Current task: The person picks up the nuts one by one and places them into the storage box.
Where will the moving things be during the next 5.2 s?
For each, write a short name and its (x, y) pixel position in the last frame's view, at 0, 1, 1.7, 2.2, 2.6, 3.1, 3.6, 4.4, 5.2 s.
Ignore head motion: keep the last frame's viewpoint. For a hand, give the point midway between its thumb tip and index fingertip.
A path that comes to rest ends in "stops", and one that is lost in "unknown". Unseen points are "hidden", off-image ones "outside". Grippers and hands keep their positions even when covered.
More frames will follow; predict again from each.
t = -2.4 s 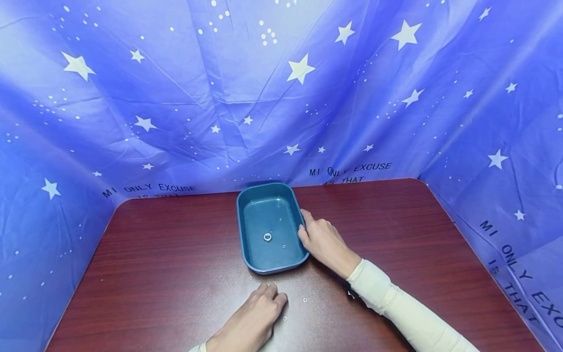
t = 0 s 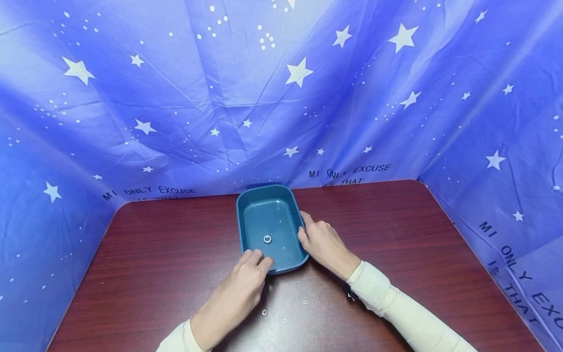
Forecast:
left hand: (270, 271) (271, 248) (271, 245) (272, 241) (272, 238) (274, 239) (276, 237) (269, 231) (262, 228)

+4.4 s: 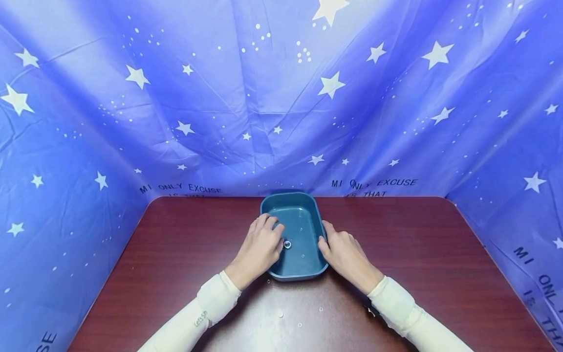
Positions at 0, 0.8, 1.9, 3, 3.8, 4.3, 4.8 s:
left hand: (289, 236) (283, 232) (276, 227) stops
right hand: (329, 230) (329, 230) (330, 232) (331, 238) (331, 247) (331, 249) (331, 252)

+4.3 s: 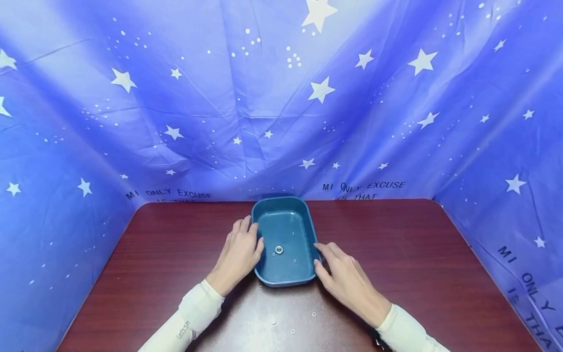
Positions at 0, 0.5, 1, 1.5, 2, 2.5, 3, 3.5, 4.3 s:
right hand: (323, 253) (324, 256) (322, 258) (323, 260) (322, 262) (322, 265) (323, 274) (318, 281) (313, 292)

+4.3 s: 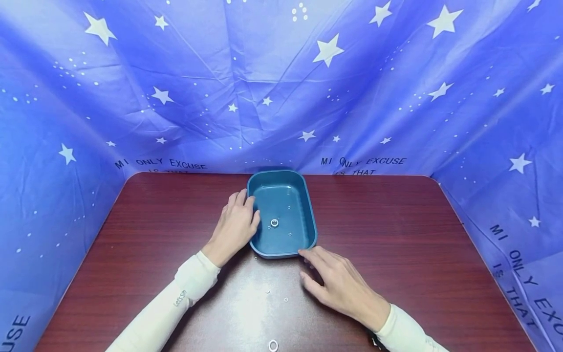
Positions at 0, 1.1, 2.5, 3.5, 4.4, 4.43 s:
right hand: (308, 264) (300, 278) (282, 309) (280, 331) (281, 350) (281, 351)

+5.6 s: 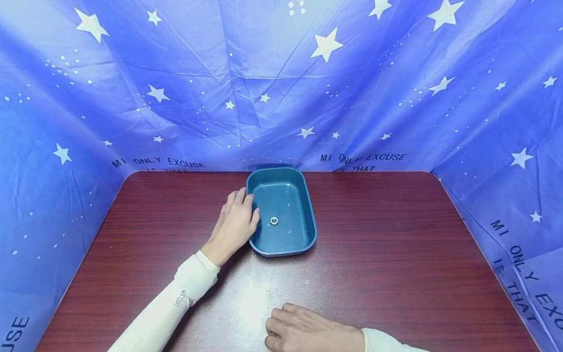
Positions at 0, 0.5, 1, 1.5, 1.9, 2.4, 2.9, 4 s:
large silver nut: hidden hidden hidden hidden (295, 252) (297, 234) (296, 227) (293, 221)
right hand: (284, 349) (286, 342) (291, 324) (293, 286) (300, 254) (302, 237) (302, 229) (298, 222)

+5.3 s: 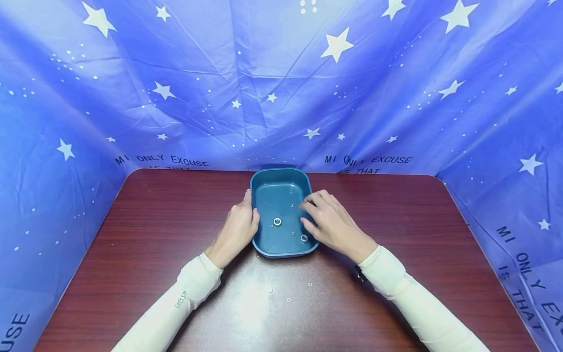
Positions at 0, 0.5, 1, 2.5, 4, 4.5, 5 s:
left hand: (259, 198) (259, 198) (259, 198) (258, 209) (287, 242) (301, 261) (308, 278)
right hand: (309, 214) (317, 208) stops

